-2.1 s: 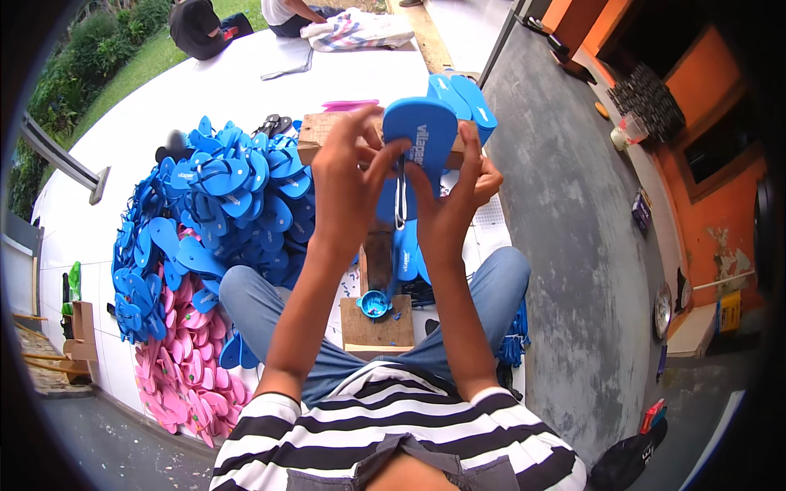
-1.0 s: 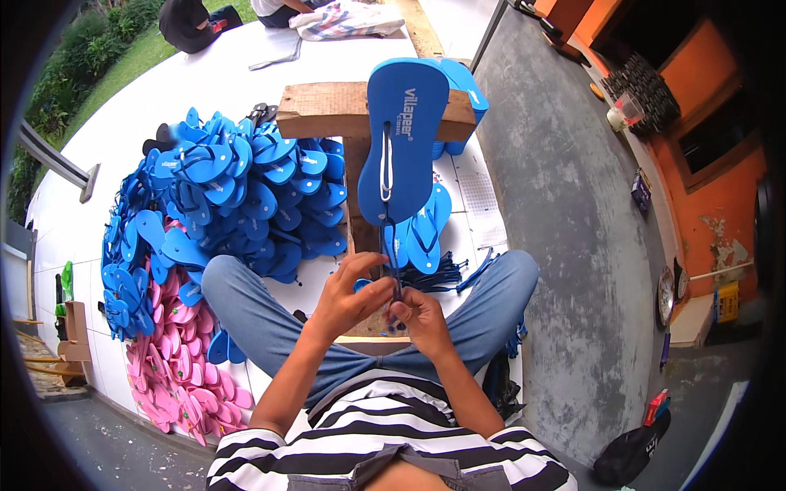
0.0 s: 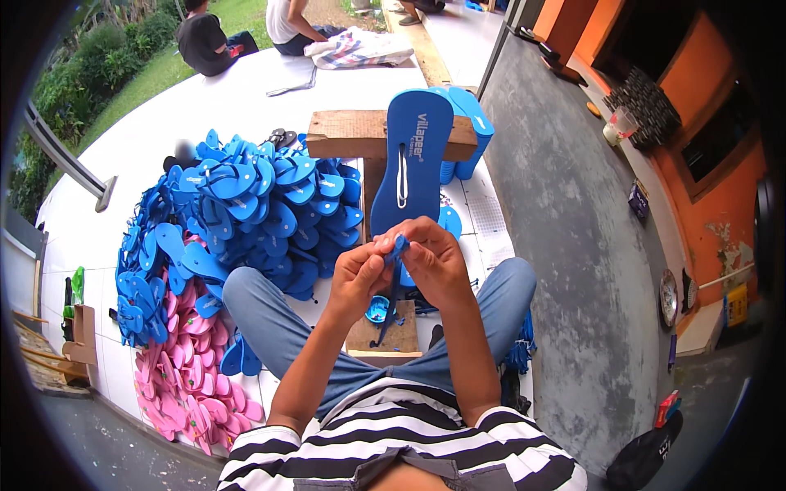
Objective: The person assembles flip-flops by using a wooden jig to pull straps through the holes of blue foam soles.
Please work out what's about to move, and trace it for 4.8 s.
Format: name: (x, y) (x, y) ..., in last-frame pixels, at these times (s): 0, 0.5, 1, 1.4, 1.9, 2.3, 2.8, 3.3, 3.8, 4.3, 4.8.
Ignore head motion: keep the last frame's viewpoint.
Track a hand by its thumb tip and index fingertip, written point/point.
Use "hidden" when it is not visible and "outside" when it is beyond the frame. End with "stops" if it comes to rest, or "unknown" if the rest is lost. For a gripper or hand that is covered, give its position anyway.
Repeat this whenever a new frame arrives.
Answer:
blue foam flip-flop sole: (411, 162) (411, 162) (410, 155) (413, 183) (421, 186) (420, 329) (389, 310) (386, 278) (384, 235) (401, 177) (382, 157)
blue flip-flop strap: (397, 255) (405, 234) (403, 223) (409, 221) (407, 215) (416, 338) (374, 314) hidden hidden hidden (359, 190)
left hand: (374, 258)/(395, 254) (355, 169)/(360, 167) (405, 125)/(394, 112) (398, 173)/(388, 158) (411, 161)/(416, 155) (411, 307)/(407, 300) (382, 279)/(369, 270) (389, 289)/(378, 261) (408, 264)/(366, 228) (409, 189)/(378, 142) (356, 212)/(352, 197)
right hand: (410, 245)/(396, 239) (418, 208)/(419, 203) (415, 206)/(413, 202) (418, 219)/(422, 210) (414, 177)/(418, 149) (418, 311)/(431, 285) (386, 319)/(394, 320) (408, 276)/(408, 248) (411, 242)/(424, 224) (407, 224)/(421, 207) (395, 215)/(400, 215)

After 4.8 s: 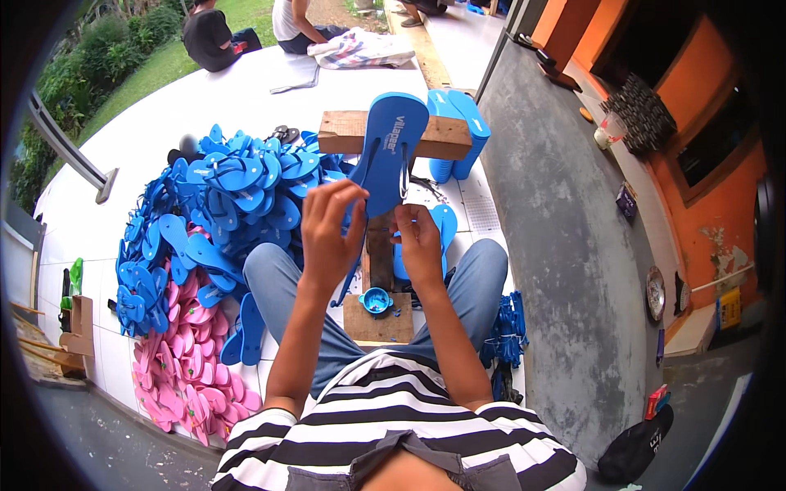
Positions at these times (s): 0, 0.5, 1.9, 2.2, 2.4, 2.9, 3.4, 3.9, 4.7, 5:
blue foam flip-flop sole: (387, 153) (387, 153) (387, 153) (388, 160) (386, 157) (395, 172) (399, 153) (392, 180) (392, 315) (369, 295)
blue flip-flop strap: (366, 184) (364, 204) (416, 200) (396, 219) (390, 217) (397, 204) (405, 209) (400, 191) (385, 284) (380, 315)
left hand: (362, 204)/(359, 190) (364, 235)/(368, 224) (384, 219)/(385, 215) (385, 127)/(370, 117) (397, 125)/(384, 119) (401, 169)/(389, 140) (405, 137)/(388, 116) (397, 162)/(382, 140) (402, 333)/(390, 321) (376, 302)/(357, 281)
right hand: (396, 209)/(401, 209) (401, 176)/(412, 164) (435, 196)/(416, 218) (423, 200)/(408, 226) (411, 200)/(400, 224) (416, 201)/(408, 217) (423, 184)/(416, 203) (422, 165)/(407, 150) (401, 308)/(409, 285) (386, 308)/(390, 276)

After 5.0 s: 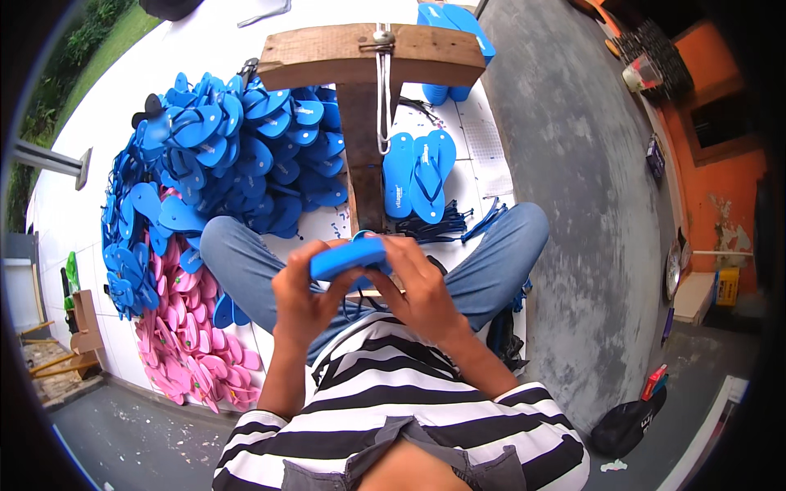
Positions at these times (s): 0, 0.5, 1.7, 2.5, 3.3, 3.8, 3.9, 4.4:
blue foam flip-flop sole: (350, 258) (331, 220) (357, 205) (313, 200) hidden hidden hidden hidden
blue flip-flop strap: (362, 292) (348, 211) hidden hidden hidden hidden hidden hidden
blue flip-flop with strap: (431, 176) (430, 167) (351, 226) (287, 215) (211, 230) stops
blue foam flip-flop sole: (398, 176) (398, 176) (398, 176) (398, 176) (398, 176) (405, 166) (414, 166) (396, 213)
left hand: (358, 272)/(331, 251) (280, 249)/(279, 236) (360, 289)/(342, 254) (328, 262)/(320, 246) (247, 208)/(240, 210) (385, 208)/(385, 195) (389, 195)/(384, 178) (400, 185)/(394, 160)
right hand: (371, 277)/(372, 239) (410, 208)/(449, 182) (362, 298)/(394, 236) (343, 273)/(347, 213) (391, 198)/(413, 188) (382, 197)/(417, 190) (382, 199)/(420, 191) (390, 230)/(418, 205)

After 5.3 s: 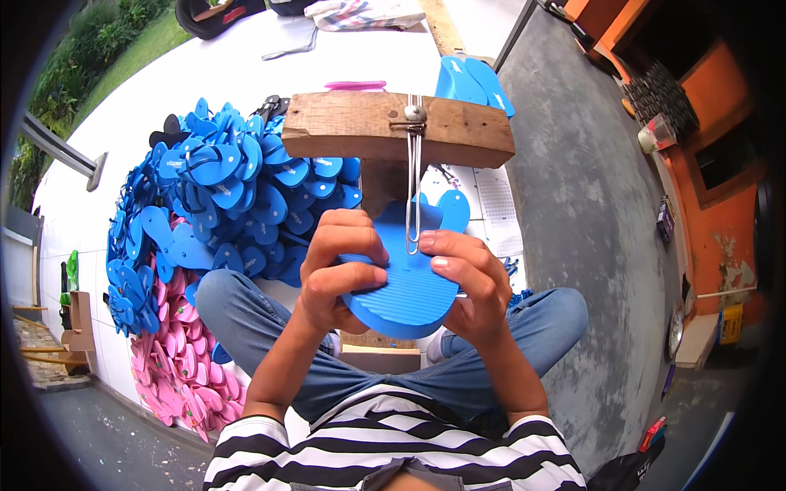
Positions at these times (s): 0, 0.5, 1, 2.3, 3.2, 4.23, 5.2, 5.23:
blue foam flip-flop sole: (399, 270) (408, 214) (405, 160) (396, 154) stops
blue foam flip-flop sole: (452, 215) (452, 215) (452, 215) (497, 229) (419, 271) (418, 162) (425, 159) (425, 159)
left hand: (404, 292)/(376, 270) (414, 241)/(388, 193) (378, 167)/(369, 128) (430, 279)/(426, 231) (409, 279)/(400, 247) (387, 204)/(356, 179) (372, 316)/(373, 285) (372, 315)/(374, 284)
right hand: (414, 275)/(438, 258) (419, 245)/(450, 212) (426, 181)/(449, 201) (431, 244)/(487, 220) (428, 268)/(460, 250) (413, 201)/(450, 188) (391, 321)/(387, 306) (392, 321)/(388, 306)

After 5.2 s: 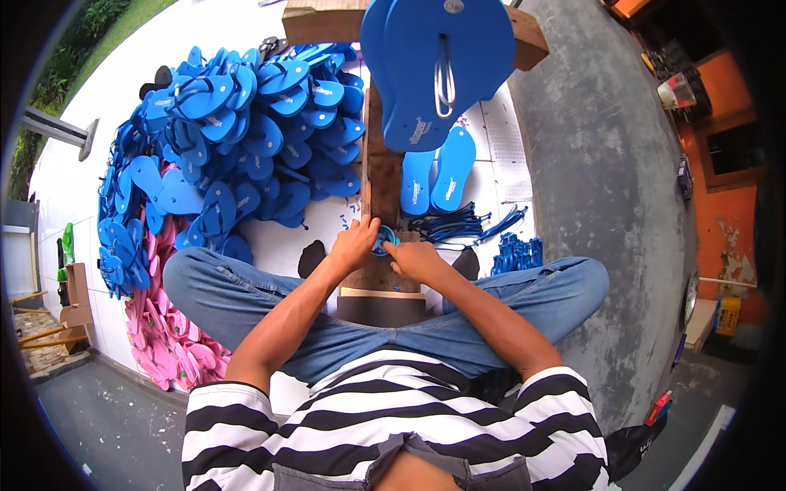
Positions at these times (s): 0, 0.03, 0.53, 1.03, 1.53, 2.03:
small blue bowl: (383, 241) (383, 241) (389, 214) (385, 224) (385, 239) (385, 239)
left hand: (373, 258)/(375, 223) (374, 256)/(376, 222) (387, 233)/(374, 195) (381, 243)/(372, 204) (384, 253)/(381, 202) (390, 236)/(377, 188)
right hand: (394, 263)/(390, 247) (395, 264)/(391, 246) (396, 250)/(389, 216) (407, 213)/(394, 200) (519, 221)/(467, 157) (470, 124)/(457, 65)

